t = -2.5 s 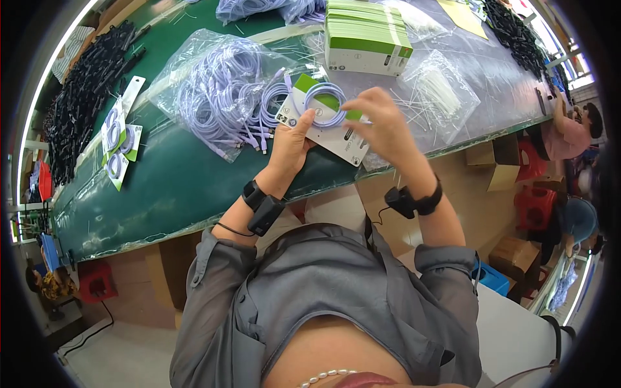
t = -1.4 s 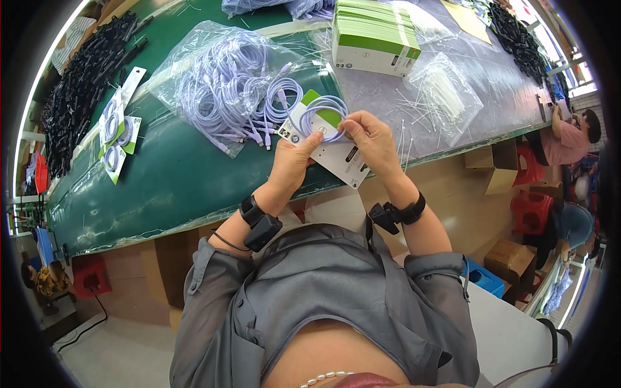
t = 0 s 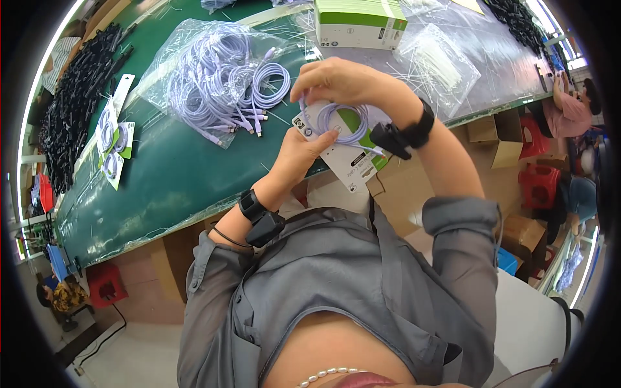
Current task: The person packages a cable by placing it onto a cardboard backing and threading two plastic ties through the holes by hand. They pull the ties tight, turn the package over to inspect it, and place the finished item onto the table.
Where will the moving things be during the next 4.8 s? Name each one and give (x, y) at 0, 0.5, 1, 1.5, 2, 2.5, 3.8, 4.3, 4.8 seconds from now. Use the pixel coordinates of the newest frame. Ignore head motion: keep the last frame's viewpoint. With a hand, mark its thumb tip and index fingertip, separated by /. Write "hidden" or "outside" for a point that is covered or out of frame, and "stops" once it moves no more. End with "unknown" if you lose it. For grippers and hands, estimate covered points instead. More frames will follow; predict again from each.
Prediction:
green and white cardboard backing card: (343, 144) (332, 137) (323, 128) (325, 119) (320, 126) (317, 125) (365, 90) (360, 90) (362, 97)
coiled lavender USB cable: (343, 122) (334, 115) (323, 96) (330, 113) (317, 122) (312, 118) (341, 83) (333, 85) (339, 91)
white plastic zip tie: (402, 130) (402, 130) (402, 130) (402, 130) (402, 130) (385, 130) (377, 129) (366, 125) (365, 126)
left hand: (336, 133)/(336, 127) (323, 123)/(325, 117) (300, 118)/(321, 111) (316, 136)/(331, 125) (313, 136)/(320, 123) (310, 131)/(312, 120) (331, 93)/(347, 89) (327, 95)/(344, 91) (330, 99)/(349, 96)
right hand: (308, 93)/(293, 91) (318, 74)/(310, 66) (348, 126)/(333, 109) (340, 140)/(336, 134) (341, 145)/(331, 138) (369, 133)/(369, 122) (376, 142)/(382, 138) (367, 136)/(372, 134) (367, 133)/(371, 131)

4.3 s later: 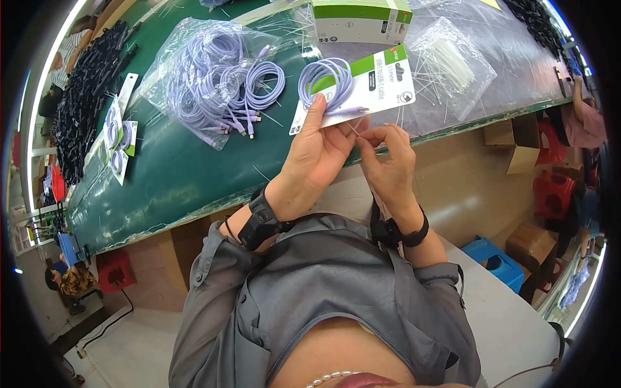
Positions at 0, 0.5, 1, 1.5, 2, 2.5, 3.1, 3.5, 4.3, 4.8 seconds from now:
green and white cardboard backing card: (355, 89) (357, 97) (367, 100) (311, 80) (345, 87) (359, 112) (345, 106) (340, 108) (377, 161) (347, 140)
coiled lavender USB cable: (325, 84) (331, 91) (335, 93) (329, 92) (322, 90) (330, 98) (332, 95) (347, 106) (409, 173) (386, 141)
white plastic zip tie: (354, 131) (353, 131) (354, 133) (325, 133) (322, 131) (345, 133) (354, 155) (333, 152) (364, 129) (345, 95)
left hand: (317, 95)/(337, 90) (321, 100)/(344, 96) (321, 104)/(346, 102) (297, 100)/(306, 108) (300, 99)/(323, 98) (321, 110)/(345, 112) (328, 115)/(335, 106) (332, 129)/(341, 116) (359, 173)/(360, 153) (345, 148)/(345, 129)
right hand: (363, 140)/(367, 138) (362, 136)/(366, 134) (358, 138)/(363, 136) (344, 141)/(347, 138) (336, 140)/(339, 133) (362, 141)/(362, 127) (368, 167)/(362, 145) (361, 148)/(353, 130) (358, 168)/(368, 133) (357, 156)/(368, 132)

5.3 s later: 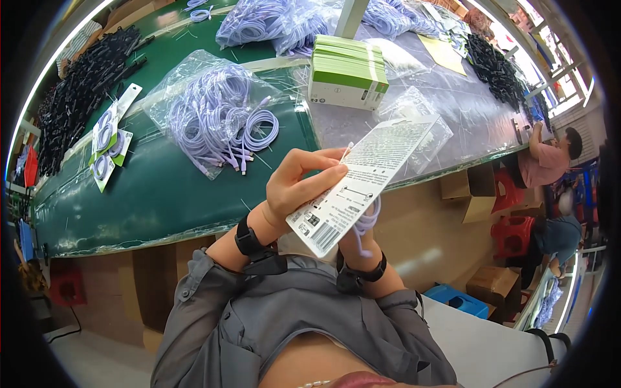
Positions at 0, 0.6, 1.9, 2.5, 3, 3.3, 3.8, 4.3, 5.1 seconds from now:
green and white cardboard backing card: (361, 181) (318, 158) (357, 196) (375, 223) (381, 230) (380, 231) (329, 157) (329, 167) (313, 162)
coiled lavender USB cable: (367, 217) (319, 177) (366, 224) (364, 298) (366, 299) (366, 301) (328, 166) (328, 175) (319, 173)
white plastic zip tie: (346, 151) hidden (340, 178) hidden hidden hidden (328, 206) (340, 183) (327, 180)
left hand: (339, 187)/(343, 166) (310, 171)/(318, 169) (333, 207)/(341, 190) (339, 222)/(351, 212) (343, 226)/(356, 216) (343, 225)/(355, 218) (320, 171)/(325, 168) (321, 185)/(324, 175) (312, 186)/(308, 173)
right hand: (337, 186)/(337, 171) (320, 179)/(331, 161) (332, 201)/(336, 191) (358, 205)/(340, 187) (356, 209)/(342, 205) (348, 207)/(335, 204) (328, 209)/(326, 195) (340, 184)/(340, 176) (336, 186)/(336, 177)

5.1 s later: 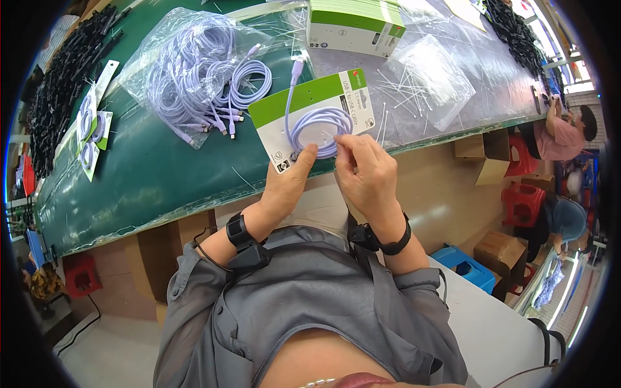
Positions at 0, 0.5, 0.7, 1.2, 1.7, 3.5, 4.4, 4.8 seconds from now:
green and white cardboard backing card: (313, 118) (315, 117) (318, 121) (311, 122) (334, 136) (317, 134) (308, 145) (316, 147)
coiled lavender USB cable: (321, 132) (324, 133) (326, 136) (317, 134) (326, 152) (313, 134) (302, 138) (304, 140)
white plastic zip tie: (332, 142) (333, 139) (335, 142) (326, 144) (335, 172) (317, 159) hidden hidden
left hand: (313, 148)/(309, 132) (316, 148)/(311, 132) (318, 154)/(314, 139) (310, 153)/(306, 136) (311, 164)/(315, 145) (312, 163)/(312, 139) (302, 159)/(309, 146) (301, 159)/(308, 147)
right hand: (343, 148)/(342, 138) (344, 149)/(344, 137) (345, 152)/(343, 142) (333, 151)/(338, 144) (336, 166)/(336, 138) (342, 172)/(336, 160) (323, 170)/(319, 161) (327, 174)/(323, 160)

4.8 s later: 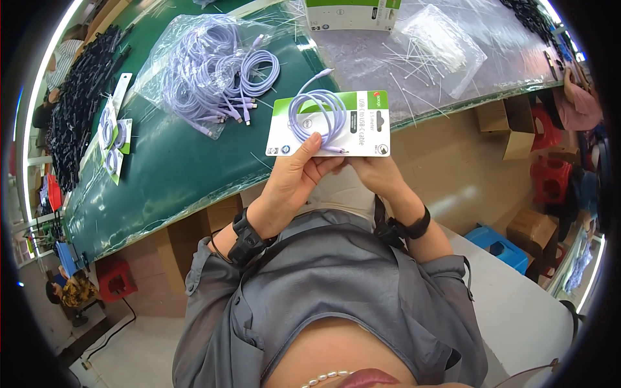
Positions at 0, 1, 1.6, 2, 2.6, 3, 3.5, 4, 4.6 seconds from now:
green and white cardboard backing card: (330, 123) (318, 124) (318, 106) (333, 115) (326, 122) (321, 119) (322, 122) (310, 115) (345, 105)
coiled lavender USB cable: (317, 117) (319, 132) (319, 105) (339, 115) (336, 121) (330, 121) (336, 120) (319, 112) (341, 102)
white plastic zip tie: hidden (349, 140) (330, 87) (330, 93) (332, 101) (328, 101) (331, 99) (316, 91) (338, 84)
white plastic zip tie: hidden hidden hidden hidden hidden hidden hidden (411, 97) (423, 115)
left hand: (315, 136)/(322, 125) (261, 126)/(285, 108) (296, 111)/(304, 98) (319, 130)/(323, 119) (317, 132)/(317, 120) (309, 130)/(309, 120) (314, 136)/(315, 121) (296, 132)/(296, 115) (306, 117)/(320, 110)
right hand: (346, 151)/(340, 137) (369, 107)/(350, 117) (361, 94)/(361, 79) (340, 144)/(333, 118) (343, 153)/(331, 128) (331, 156)/(320, 138) (345, 145)/(342, 140) (410, 108)/(413, 103) (434, 101)/(428, 93)

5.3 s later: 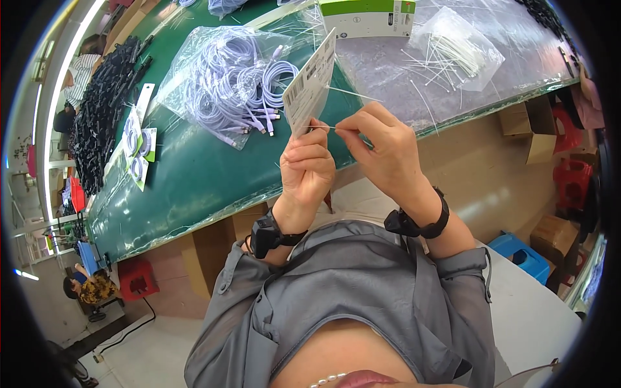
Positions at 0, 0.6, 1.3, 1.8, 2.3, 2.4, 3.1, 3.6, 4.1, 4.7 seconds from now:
green and white cardboard backing card: (310, 83) (315, 83) (359, 107) (354, 123) (346, 115) (348, 116) (381, 171) (389, 186) (396, 205) (363, 136)
coiled lavender USB cable: (326, 108) (291, 106) (357, 105) (371, 122) (359, 117) (361, 117) (407, 194) hidden hidden (385, 137)
white plastic zip tie: (353, 94) (352, 94) (345, 82) (363, 94) (345, 90) (346, 91) (387, 114) (393, 128) (413, 151) (386, 114)
white plastic zip tie: (322, 127) (337, 137) (351, 148) (354, 158) (360, 166) (363, 160) hidden hidden hidden (382, 185)
left hand: (300, 124)/(310, 119) (299, 122)/(311, 118) (324, 126)/(350, 118) (341, 148)/(345, 128) (328, 143)/(334, 122) (330, 145)/(335, 124) (351, 176)/(353, 152) (360, 189)/(359, 170) (359, 194)/(366, 180) (354, 172)/(352, 155)

